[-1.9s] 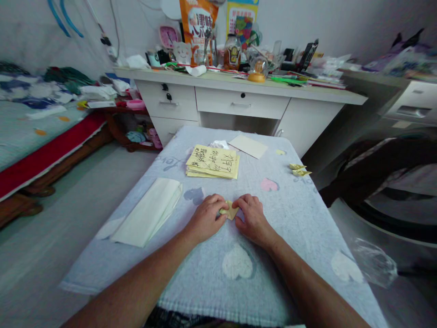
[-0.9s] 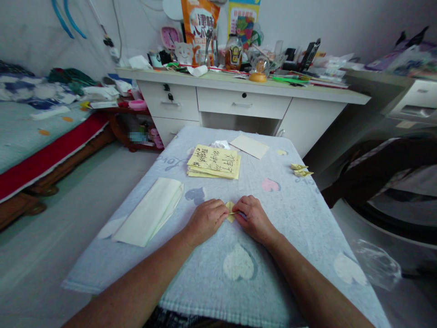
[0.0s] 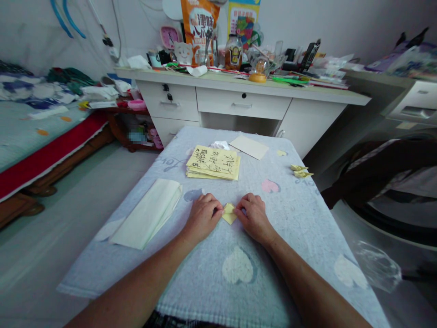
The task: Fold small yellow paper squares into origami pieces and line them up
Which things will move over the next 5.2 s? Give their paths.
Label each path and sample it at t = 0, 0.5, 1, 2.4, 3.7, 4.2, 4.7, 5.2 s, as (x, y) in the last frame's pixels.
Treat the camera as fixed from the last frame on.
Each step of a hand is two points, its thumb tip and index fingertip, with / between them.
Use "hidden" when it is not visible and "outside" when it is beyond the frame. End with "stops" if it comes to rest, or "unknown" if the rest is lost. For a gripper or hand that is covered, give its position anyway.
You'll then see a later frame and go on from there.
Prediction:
left hand: (222, 211)/(222, 213) (221, 210)/(220, 213) (222, 208)/(220, 212) (227, 209)/(231, 208) (221, 210)/(221, 212) (220, 210)/(220, 213) (221, 211)/(216, 212) (226, 211)/(221, 206)

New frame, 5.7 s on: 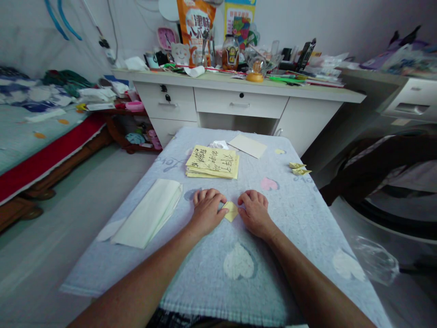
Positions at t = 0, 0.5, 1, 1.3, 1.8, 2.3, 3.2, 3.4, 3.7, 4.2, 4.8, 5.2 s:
left hand: (226, 210)/(225, 203) (230, 205)/(231, 202) (227, 203)/(227, 204) (228, 206)/(227, 208) (232, 207)/(227, 207) (229, 209)/(230, 204) (223, 212)/(223, 214) (223, 210)/(222, 213) (222, 210)/(220, 214) (222, 211)/(226, 205) stops
right hand: (240, 208)/(238, 204) (233, 209)/(233, 211) (236, 206)/(236, 211) (236, 206)/(239, 213) (233, 209)/(235, 212) (235, 210)/(236, 212) (233, 212)/(234, 212) (234, 209)/(234, 211) (233, 208)/(236, 211) (233, 208)/(236, 211) (227, 208)/(236, 203) (240, 209)/(241, 195)

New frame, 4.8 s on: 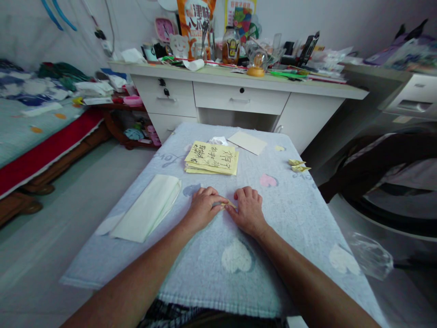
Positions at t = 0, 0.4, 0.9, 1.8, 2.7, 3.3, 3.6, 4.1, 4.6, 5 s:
left hand: (223, 206)/(228, 202) (221, 206)/(228, 201) (222, 213)/(227, 201) (226, 200)/(227, 204) (229, 207)/(233, 199) (232, 210)/(229, 198) (232, 211)/(226, 199) (232, 212)/(224, 206) (230, 211)/(223, 203) (229, 202)/(224, 200)
right hand: (226, 204)/(235, 199) (238, 204)/(240, 192) (230, 209)/(227, 204) (229, 206)/(230, 211) (236, 199)/(241, 210) (227, 208)/(231, 205) (229, 207)/(235, 206) (229, 207)/(235, 206) (228, 208)/(233, 204) (234, 209)/(229, 204)

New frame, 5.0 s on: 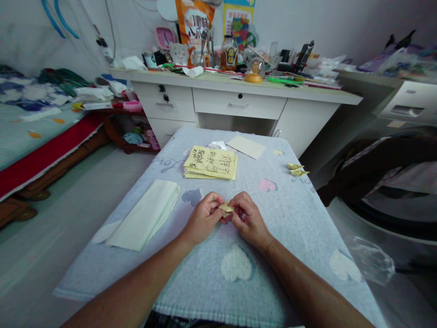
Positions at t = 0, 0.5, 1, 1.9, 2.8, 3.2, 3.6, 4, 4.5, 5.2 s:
left hand: (228, 207)/(223, 206) (230, 211)/(222, 200) (231, 215)/(226, 215) (226, 210)/(226, 207) (224, 217)/(227, 215) (225, 217)/(226, 219) (225, 214)/(225, 218) (225, 213)/(224, 218) (220, 213)/(223, 216) (224, 212)/(223, 214)
right hand: (233, 215)/(228, 210) (233, 211)/(232, 200) (227, 211)/(231, 216) (229, 215)/(231, 206) (236, 219)/(229, 213) (232, 219)/(227, 216) (231, 216)/(229, 216) (231, 214)/(229, 215) (230, 210)/(229, 213) (233, 210)/(232, 212)

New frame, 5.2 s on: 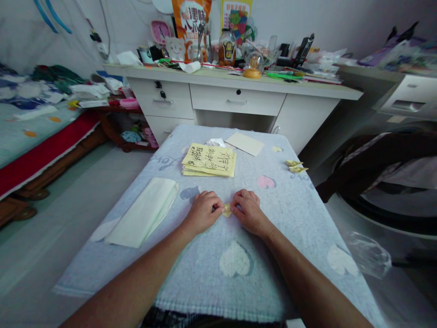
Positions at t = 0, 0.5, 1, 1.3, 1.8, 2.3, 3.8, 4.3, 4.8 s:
left hand: (223, 209)/(221, 211) (223, 208)/(220, 211) (222, 209)/(219, 205) (222, 210)/(222, 206) (226, 209)/(228, 205) (225, 206)/(227, 210) stops
right hand: (232, 207)/(231, 209) (232, 206)/(232, 208) (228, 207)/(233, 208) (227, 210)/(231, 204) (229, 210)/(232, 206) (225, 215)/(226, 207) (225, 213)/(219, 212) (224, 210)/(220, 211) (227, 209)/(222, 210)

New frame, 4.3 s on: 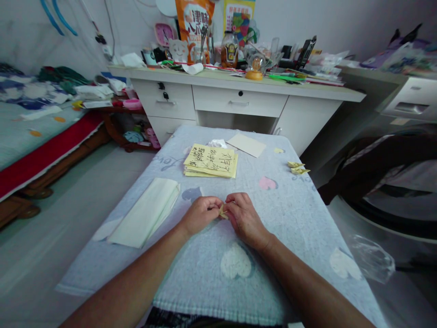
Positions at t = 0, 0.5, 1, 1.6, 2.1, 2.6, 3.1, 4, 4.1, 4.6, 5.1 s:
small folded yellow paper: (223, 212) (224, 211) (228, 208) (227, 207) (226, 210) (228, 213) (224, 213) (230, 209) (230, 209) (231, 208) (226, 204)
left hand: (222, 212)/(227, 214) (228, 215)/(228, 213) (226, 212)/(227, 210) (227, 211)/(226, 210) (227, 210)/(227, 212) (228, 211)/(228, 212) (225, 209)/(223, 211) (227, 207)/(224, 209) (228, 207)/(224, 210) (228, 209)/(227, 208) (226, 205)/(222, 204)
right hand: (226, 211)/(221, 212) (228, 211)/(224, 211) (228, 211)/(230, 202) (228, 209)/(231, 216) (228, 210)/(229, 217) (228, 210)/(231, 220) (228, 213)/(229, 219) (226, 213)/(231, 218) (226, 214)/(230, 219) (223, 214)/(228, 220) (226, 210)/(230, 215)

